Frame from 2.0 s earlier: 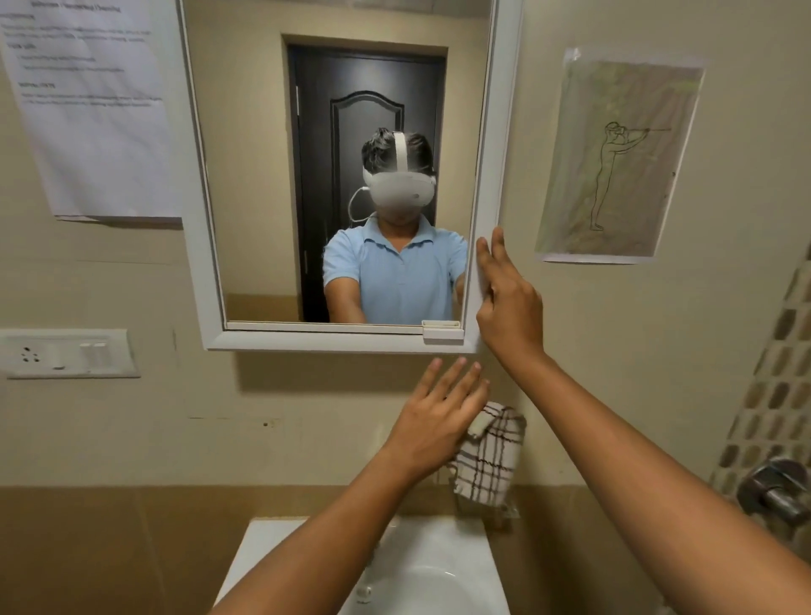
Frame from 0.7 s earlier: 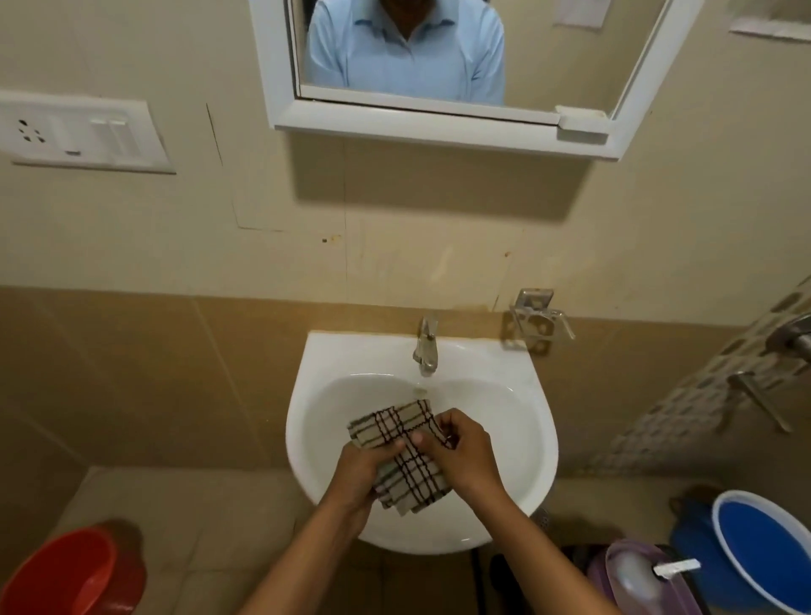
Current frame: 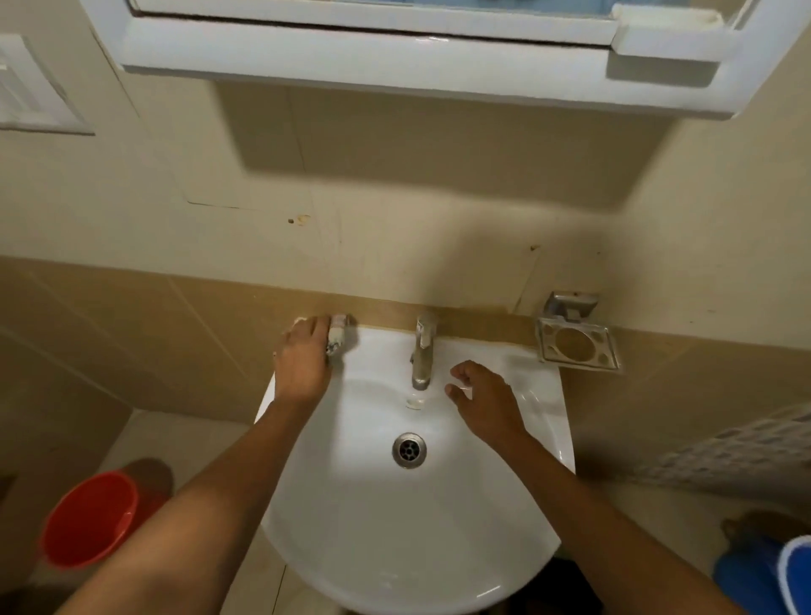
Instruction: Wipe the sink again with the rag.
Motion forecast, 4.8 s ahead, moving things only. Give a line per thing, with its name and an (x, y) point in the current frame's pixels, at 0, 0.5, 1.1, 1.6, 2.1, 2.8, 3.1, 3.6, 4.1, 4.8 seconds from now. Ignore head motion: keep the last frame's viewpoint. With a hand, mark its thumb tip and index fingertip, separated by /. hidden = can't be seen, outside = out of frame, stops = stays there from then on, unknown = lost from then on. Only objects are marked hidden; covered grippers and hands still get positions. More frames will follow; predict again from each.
checkered rag: (327, 334) (370, 355) (306, 334) (384, 344) (383, 374) (475, 357) (507, 387) (535, 389) (538, 543) (345, 546)
left hand: (316, 357)/(326, 322) (395, 388)/(387, 348) (326, 357)/(314, 323) (401, 392)/(398, 350) (409, 409)/(403, 369) (503, 383)/(492, 343) (535, 427)/(525, 385) (561, 424)/(566, 384) (548, 590)/(565, 529) (391, 588)/(374, 550)
right hand: (447, 385)/(451, 373) (474, 383)/(481, 351) (472, 388)/(487, 352) (474, 388)/(506, 357) (513, 398)/(514, 359) (542, 398)/(543, 370) (553, 400)/(555, 373) (586, 417)/(573, 399) (571, 486)/(565, 462) (538, 542)/(538, 511)

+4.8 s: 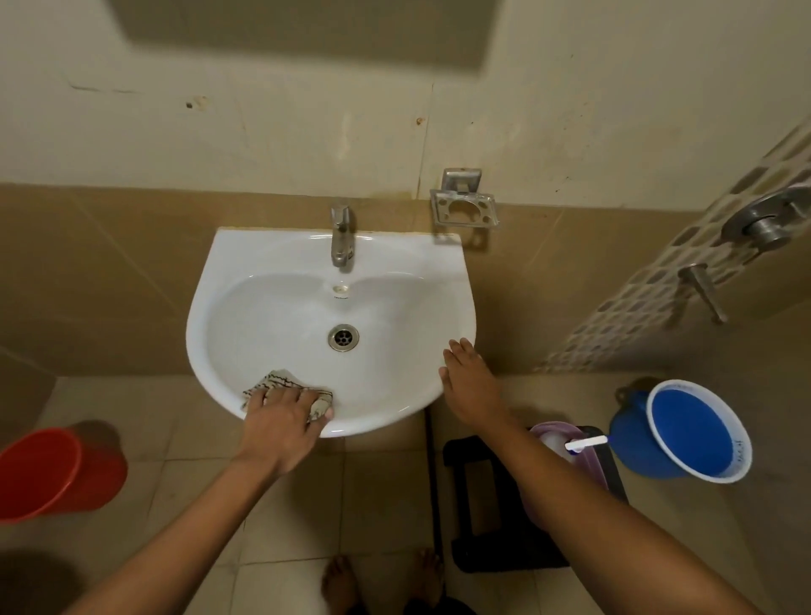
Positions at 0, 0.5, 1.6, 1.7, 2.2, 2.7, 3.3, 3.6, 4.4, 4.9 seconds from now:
checkered rag: (286, 392) (366, 408) (224, 304) (229, 304) (258, 370) (382, 370) (401, 298) (389, 283) (326, 307) (394, 341)
left hand: (328, 409)/(315, 399) (400, 435)/(382, 392) (242, 340)/(247, 306) (244, 340)/(251, 307) (286, 394)/(288, 372) (414, 376)/(397, 360) (407, 271)/(424, 282) (361, 272)/(375, 267) (347, 289)/(320, 302) (406, 375)/(412, 343)
right hand: (445, 366)/(447, 350) (443, 368)/(441, 351) (363, 392)/(372, 374) (360, 393)/(369, 382) (414, 369)/(421, 357) (455, 334)/(448, 323) (466, 310)/(456, 297) (453, 316)/(444, 307) (440, 318)/(431, 306) (437, 349)/(430, 336)

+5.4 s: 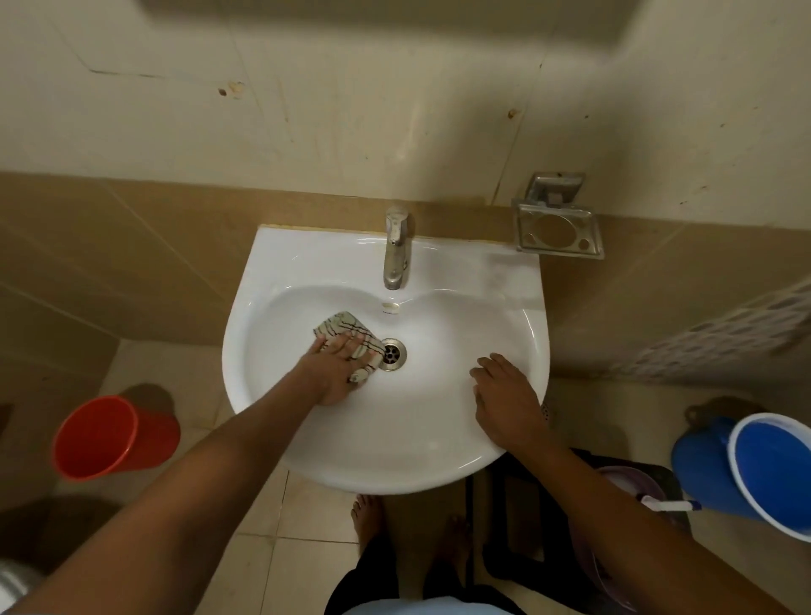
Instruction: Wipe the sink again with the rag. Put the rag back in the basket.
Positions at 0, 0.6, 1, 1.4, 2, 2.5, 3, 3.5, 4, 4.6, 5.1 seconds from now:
checkered rag: (351, 339) (387, 398) (430, 432) (330, 447) (314, 427) (381, 439) (617, 467) outside outside (683, 602) (654, 574)
left hand: (362, 377)/(370, 346) (420, 423)/(412, 396) (444, 456)/(444, 429) (348, 455)/(354, 452) (248, 389)/(305, 386) (368, 432)/(383, 397) (643, 451)/(638, 432) outside outside (658, 602)/(660, 586) (639, 565)/(641, 559)
right hand: (484, 402)/(477, 384) (489, 398)/(482, 386) (500, 418)/(485, 399) (448, 445)/(436, 421) (335, 448)/(344, 423) (400, 439)/(403, 398) (658, 468)/(672, 449) outside outside/(763, 605) outside (675, 577)/(684, 574)

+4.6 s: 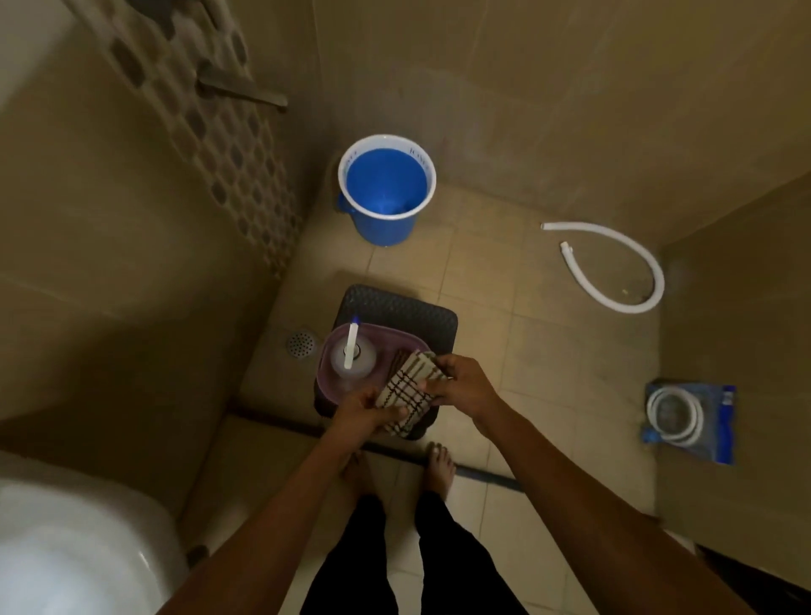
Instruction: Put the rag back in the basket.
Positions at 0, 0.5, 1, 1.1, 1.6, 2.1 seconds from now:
checkered rag: (411, 392) (406, 370) (401, 373) (399, 371) (402, 368) (401, 364)
left hand: (404, 419)/(398, 401) (397, 379)/(396, 371) (402, 382)/(396, 375) (400, 379)/(395, 374) (397, 389)/(396, 384) (397, 390)/(395, 388)
right hand: (419, 390)/(425, 371) (408, 359)/(411, 344) (404, 367)/(408, 348) (402, 371)/(404, 347) (395, 387)/(403, 356) (396, 393)/(401, 354)

